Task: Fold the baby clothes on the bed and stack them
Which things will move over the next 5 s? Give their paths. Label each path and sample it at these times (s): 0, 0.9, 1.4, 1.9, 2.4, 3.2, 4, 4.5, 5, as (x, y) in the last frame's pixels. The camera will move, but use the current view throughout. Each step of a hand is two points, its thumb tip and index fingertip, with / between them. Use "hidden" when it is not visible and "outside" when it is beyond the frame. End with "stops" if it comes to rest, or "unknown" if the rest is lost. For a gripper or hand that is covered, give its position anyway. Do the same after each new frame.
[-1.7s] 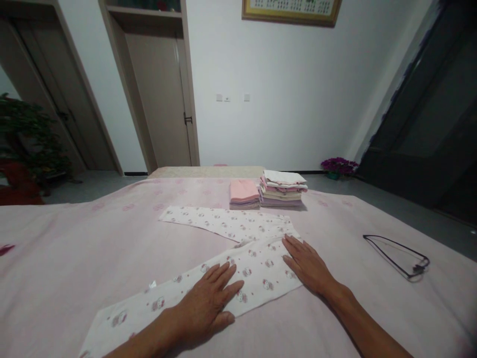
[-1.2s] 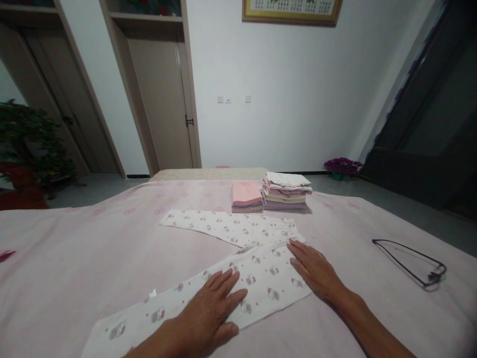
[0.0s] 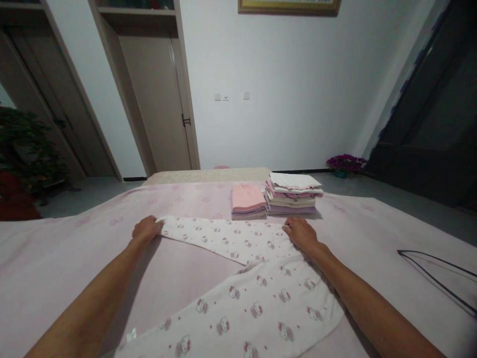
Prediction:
left hand: (163, 219)/(157, 221) (216, 242)/(217, 230) (232, 235)/(232, 227) (196, 226)/(195, 216) (172, 227)/(168, 219) outside/(217, 353) (89, 314)/(103, 292) (163, 225)/(163, 220) (170, 224)/(167, 224)
right hand: (286, 226)/(287, 227) (269, 254)/(270, 237) (278, 251)/(278, 236) (277, 251)/(278, 236) (278, 251)/(279, 236) (270, 293)/(269, 262) (297, 270)/(294, 254) (303, 234)/(303, 233) (300, 234)/(303, 237)

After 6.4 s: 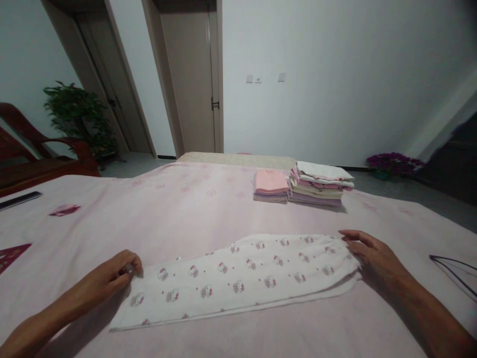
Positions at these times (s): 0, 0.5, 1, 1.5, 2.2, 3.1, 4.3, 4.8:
white printed baby pants: (242, 276) (241, 273) (251, 228) stops
left hand: (133, 275)/(138, 276) (152, 257)/(146, 261) (182, 211)/(179, 203) (216, 229)/(218, 228) (231, 235)/(232, 238) (229, 238)/(229, 242) (222, 226)/(223, 230) (179, 214)/(175, 214)

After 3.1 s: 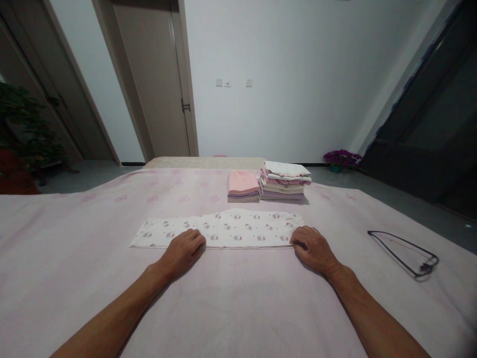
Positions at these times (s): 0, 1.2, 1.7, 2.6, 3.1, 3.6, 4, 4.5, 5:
left hand: (202, 245)/(201, 249) (193, 234)/(195, 238) (144, 227)/(140, 229) (142, 225)/(140, 220) (139, 229)/(141, 220) (171, 235)/(170, 221) (174, 233)/(173, 221) (230, 210)/(229, 208) (236, 209)/(233, 217)
right hand: (301, 246)/(295, 246) (292, 247)/(287, 249) (293, 247)/(287, 247) (293, 246)/(287, 248) (297, 247)/(291, 246) (292, 237)/(293, 241) (275, 224)/(270, 215) stops

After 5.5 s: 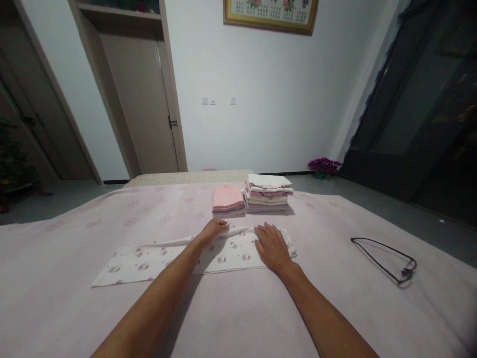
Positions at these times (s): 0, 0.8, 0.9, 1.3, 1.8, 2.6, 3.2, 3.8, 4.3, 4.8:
right hand: (259, 241)/(255, 230) (259, 239)/(260, 223) (255, 243)/(256, 229) (257, 243)/(260, 229) (266, 245)/(262, 235) (247, 263)/(248, 269) (247, 269)/(249, 274) (286, 244)/(286, 234) (253, 258)/(249, 241) (252, 260)/(248, 244)

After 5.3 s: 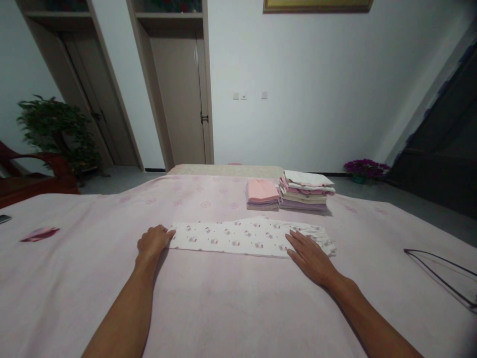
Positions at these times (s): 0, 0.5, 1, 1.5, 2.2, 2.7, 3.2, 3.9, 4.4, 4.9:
white printed baby pants: (247, 238) (247, 238) (247, 238) (248, 237) (255, 237) (261, 234) (268, 235) (262, 233) (273, 233) (281, 236)
left hand: (173, 231)/(167, 234) (176, 231)/(172, 229) (177, 223)/(174, 230) (177, 223)/(169, 228) (206, 227)/(204, 226) (209, 251)/(211, 242) (215, 236)/(215, 236) (219, 231)/(219, 224) (240, 253)/(244, 236) (248, 267)/(257, 245)
right hand: (289, 251)/(285, 237) (289, 251)/(286, 236) (289, 251)/(285, 237) (289, 251)/(285, 237) (290, 250)/(282, 241) (250, 250)/(242, 246) (221, 233)/(220, 239) (258, 220)/(251, 216) (296, 221)/(287, 215) (318, 232)/(308, 223)

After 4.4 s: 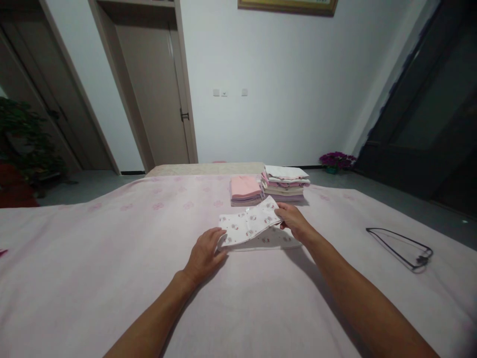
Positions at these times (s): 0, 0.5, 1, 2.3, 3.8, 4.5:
white printed baby pants: (255, 227) (263, 229) (265, 232) (267, 232) (221, 239) (221, 239)
left hand: (223, 250)/(227, 233) (232, 263)/(239, 240) (234, 266)/(241, 248) (233, 224)/(230, 227) (205, 239)/(201, 225) (190, 235)/(187, 224)
right hand: (275, 213)/(267, 209) (296, 222)/(287, 214) (301, 228)/(296, 221) (298, 228)/(302, 229) (240, 241)/(241, 224) (240, 240)/(244, 223)

